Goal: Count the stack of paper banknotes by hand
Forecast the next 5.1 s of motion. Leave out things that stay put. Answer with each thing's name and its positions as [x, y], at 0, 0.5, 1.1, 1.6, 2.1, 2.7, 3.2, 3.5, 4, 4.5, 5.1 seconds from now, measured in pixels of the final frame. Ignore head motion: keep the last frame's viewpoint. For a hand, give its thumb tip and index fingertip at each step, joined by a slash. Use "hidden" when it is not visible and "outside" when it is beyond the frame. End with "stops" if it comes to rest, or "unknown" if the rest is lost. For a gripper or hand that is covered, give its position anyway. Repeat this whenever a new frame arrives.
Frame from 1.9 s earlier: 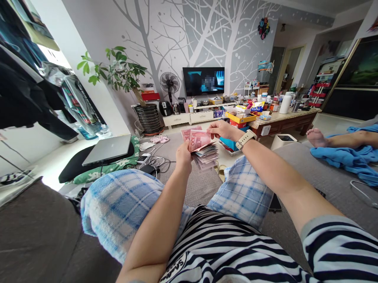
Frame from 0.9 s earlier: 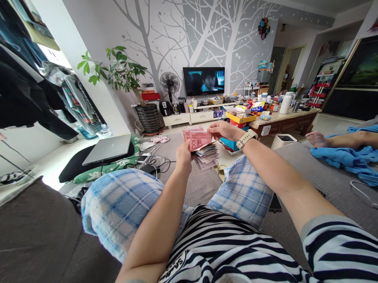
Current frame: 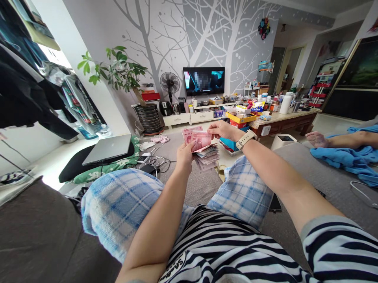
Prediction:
stack of pink banknotes: [201, 145] [201, 146] [201, 146] [201, 146] [201, 147] [201, 146] [202, 146] [202, 146] [202, 148] [202, 162] [205, 167]
left hand: [197, 141]/[196, 141] [190, 140]/[193, 143] [191, 140]/[193, 144] [191, 141]/[192, 146] [191, 141]/[192, 145] [196, 142]/[196, 142] [191, 140]/[193, 142] [190, 140]/[193, 142] [192, 140]/[194, 143] [193, 154]/[197, 157] [195, 164]/[198, 163]
right hand: [206, 132]/[210, 134] [206, 133]/[211, 135] [207, 133]/[211, 134] [206, 133]/[211, 134] [207, 133]/[209, 135] [205, 134]/[209, 136] [206, 133]/[210, 136] [206, 134]/[211, 136] [208, 134]/[212, 139] [210, 155]/[210, 160] [212, 163]/[213, 167]

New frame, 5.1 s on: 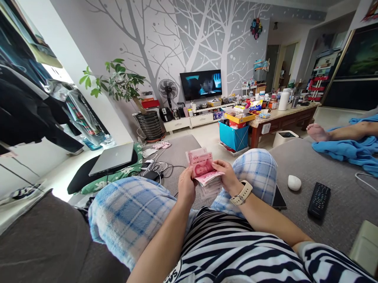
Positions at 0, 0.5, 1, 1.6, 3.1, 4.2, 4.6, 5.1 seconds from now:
right hand: [211, 165]/[212, 168] [218, 159]/[214, 169] [214, 162]/[216, 164] [215, 162]/[214, 164] [215, 162]/[217, 166] [215, 163]/[216, 166] [215, 162]/[216, 166] [215, 159]/[217, 163]

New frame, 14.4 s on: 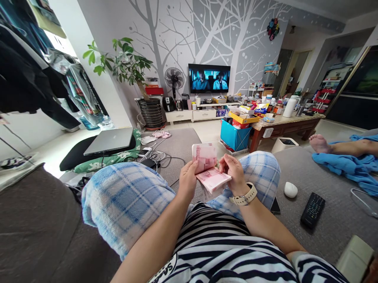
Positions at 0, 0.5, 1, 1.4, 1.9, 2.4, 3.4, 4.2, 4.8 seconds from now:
right hand: [225, 155]/[221, 164] [220, 158]/[221, 164] [220, 158]/[221, 164] [220, 158]/[220, 163] [219, 158]/[220, 163] [220, 158]/[220, 164] [218, 159]/[217, 157] [217, 159]/[218, 162] [221, 156]/[220, 160]

